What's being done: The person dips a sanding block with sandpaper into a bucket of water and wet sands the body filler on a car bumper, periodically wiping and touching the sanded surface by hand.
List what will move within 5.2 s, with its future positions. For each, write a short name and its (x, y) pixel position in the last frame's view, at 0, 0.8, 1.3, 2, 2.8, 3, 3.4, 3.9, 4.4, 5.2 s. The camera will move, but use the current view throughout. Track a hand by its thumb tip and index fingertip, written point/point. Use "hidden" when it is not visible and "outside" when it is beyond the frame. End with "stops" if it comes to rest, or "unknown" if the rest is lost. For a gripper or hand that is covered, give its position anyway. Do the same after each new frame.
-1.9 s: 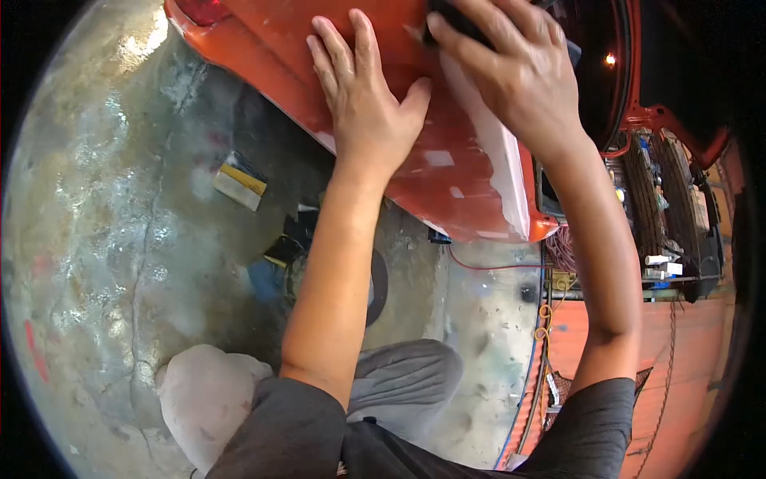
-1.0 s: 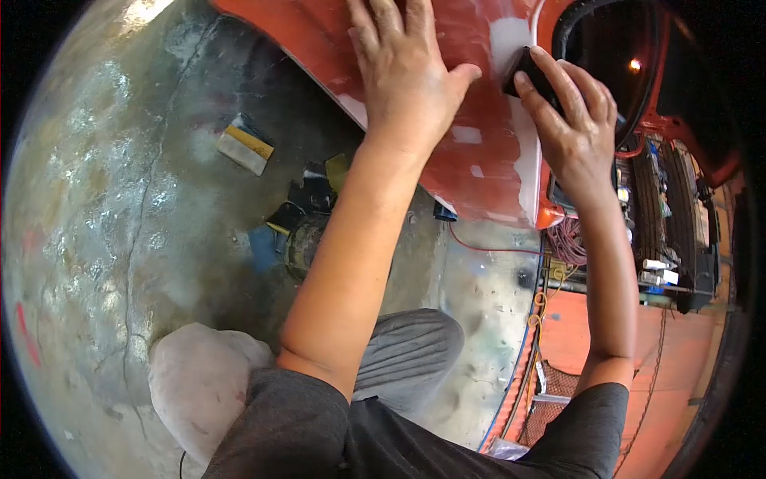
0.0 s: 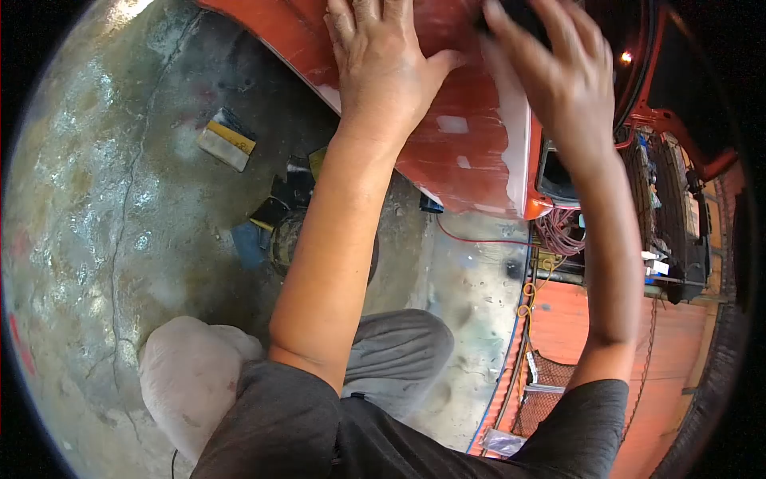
sanding block wrapped in black sandpaper: (521, 19) hidden hidden (516, 106) (517, 51) (513, 8) outside outside (519, 15) (507, 45)
left hand: (448, 52)/outside (437, 54)/outside (438, 56)/outside (437, 60)/outside (424, 55)/outside (430, 58)/outside unknown
right hand: (526, 62)/(498, 22) (471, 8)/outside outside (527, 135)/(505, 104) (504, 73)/(501, 43) (495, 11)/outside outside (499, 32)/outside (527, 51)/(504, 15) (513, 74)/(492, 41)

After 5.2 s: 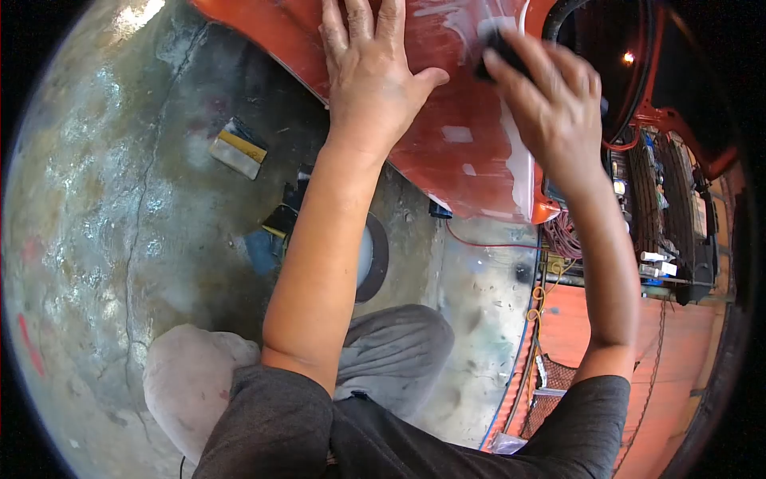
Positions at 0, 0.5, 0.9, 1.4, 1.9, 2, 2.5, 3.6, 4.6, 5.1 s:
sanding block wrapped in black sandpaper: (505, 57) (515, 70) (508, 48) (444, 173) (410, 236) (385, 253) hidden (548, 37) (505, 58) (505, 7)
left hand: (433, 71)/outside (427, 66)/outside (422, 68)/outside (407, 24)/outside (536, 74)/outside (519, 127)/(527, 66) (336, 263)/(330, 259) (423, 12)/outside (427, 1)/outside unknown
right hand: (512, 85)/(491, 54) (511, 83)/(498, 54) (495, 49)/(498, 21) (477, 15)/outside (404, 261)/(401, 242) (390, 269)/(384, 251) (341, 283)/(336, 278) (537, 70)/(540, 38) (512, 79)/(491, 48) (508, 54)/(488, 18)

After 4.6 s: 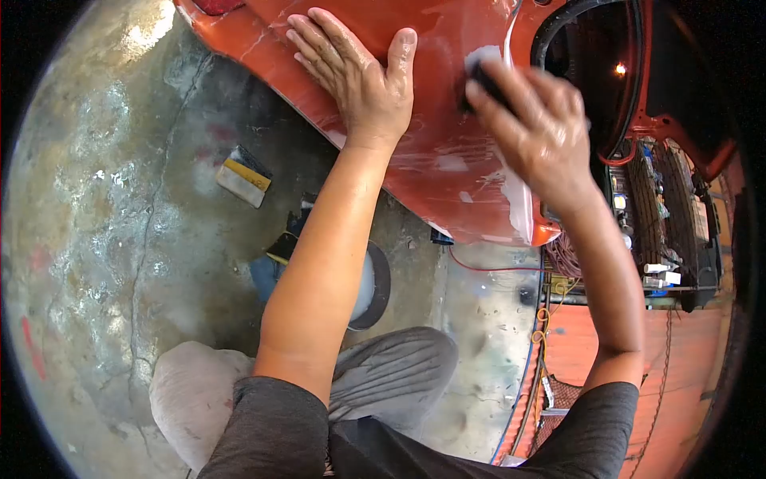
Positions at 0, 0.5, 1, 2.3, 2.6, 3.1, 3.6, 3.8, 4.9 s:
sanding block wrapped in black sandpaper: (491, 87) (488, 37) (496, 89) (487, 87) (494, 90) (511, 39) (487, 58) (501, 123) (451, 245)
right hand: (499, 108)/(476, 79) (494, 83)/(472, 50) (497, 109)/(482, 79) (471, 93)/(483, 62) (473, 96)/(487, 65) (483, 64)/(502, 33) (474, 92)/(472, 62) (498, 138)/(485, 110) (450, 264)/(450, 240)

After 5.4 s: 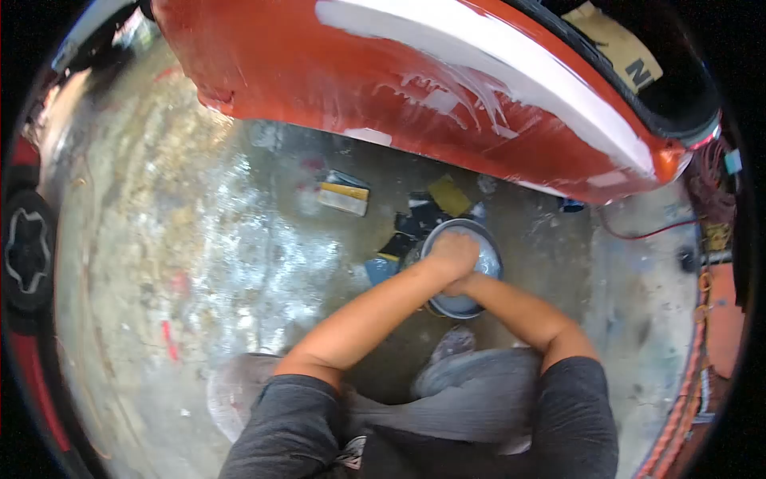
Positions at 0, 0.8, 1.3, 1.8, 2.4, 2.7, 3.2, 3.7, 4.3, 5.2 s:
sanding block wrapped in black sandpaper: (496, 210) (484, 231) (469, 212) (459, 206) (431, 212) (444, 214) (448, 209) (450, 208) (451, 205) (459, 203)
left hand: (464, 259)/(464, 252) (443, 195)/(438, 193) (459, 206)/(449, 192) (429, 192)/(430, 186) (411, 197)/(418, 192) (430, 200)/(434, 191) (438, 193)/(441, 188) (442, 192)/(445, 183) (447, 197)/(447, 189) (453, 199)/(443, 194)
right hand: (427, 287)/(423, 272) (474, 220)/(473, 219) (482, 190)/(457, 176) (478, 186)/(460, 177) (442, 247)/(432, 205) (447, 206)/(462, 179) (446, 212)/(466, 180) (449, 212)/(469, 177) (451, 210)/(470, 176) (454, 202)/(459, 176)

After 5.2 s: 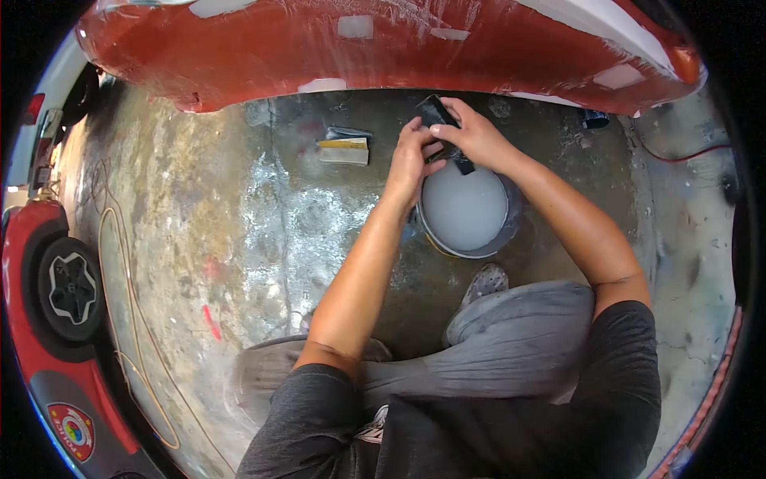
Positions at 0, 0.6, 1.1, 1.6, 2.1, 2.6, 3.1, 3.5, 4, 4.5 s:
sanding block wrapped in black sandpaper: (443, 129) (459, 209) (245, 24) outside (186, 3) outside outside outside (154, 18) (169, 6)
left hand: (429, 126)/(426, 124) (343, 73)/(349, 68) (180, 54)/(162, 75) (173, 55)/(158, 78) unknown
right hand: (433, 129)/(437, 100) (463, 213)/(464, 204) (289, 43)/(233, 50) outside/(215, 21) (223, 2)/(199, 25) outside/(212, 18) outside/(235, 14) (256, 6)/(228, 21) (177, 19)/(147, 38) (200, 10)/(169, 25)

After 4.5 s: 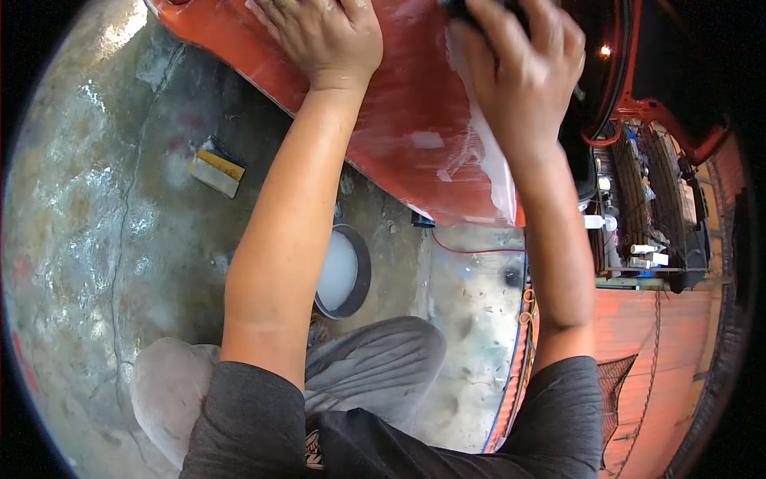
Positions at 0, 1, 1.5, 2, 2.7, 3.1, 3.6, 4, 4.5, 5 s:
sanding block wrapped in black sandpaper: (503, 19) (482, 64) hidden hidden (471, 222) (410, 124) (445, 91) (451, 106) (437, 68) (442, 92)
right hand: (469, 38)/(470, 7) (459, 79)/(447, 49) (456, 21)/outside (436, 14)/outside (485, 262)/(532, 239) (335, 297)/(331, 293) (501, 220)/(490, 239) (543, 42)/(525, 35) (556, 44)/(542, 35) (550, 38)/(534, 22)

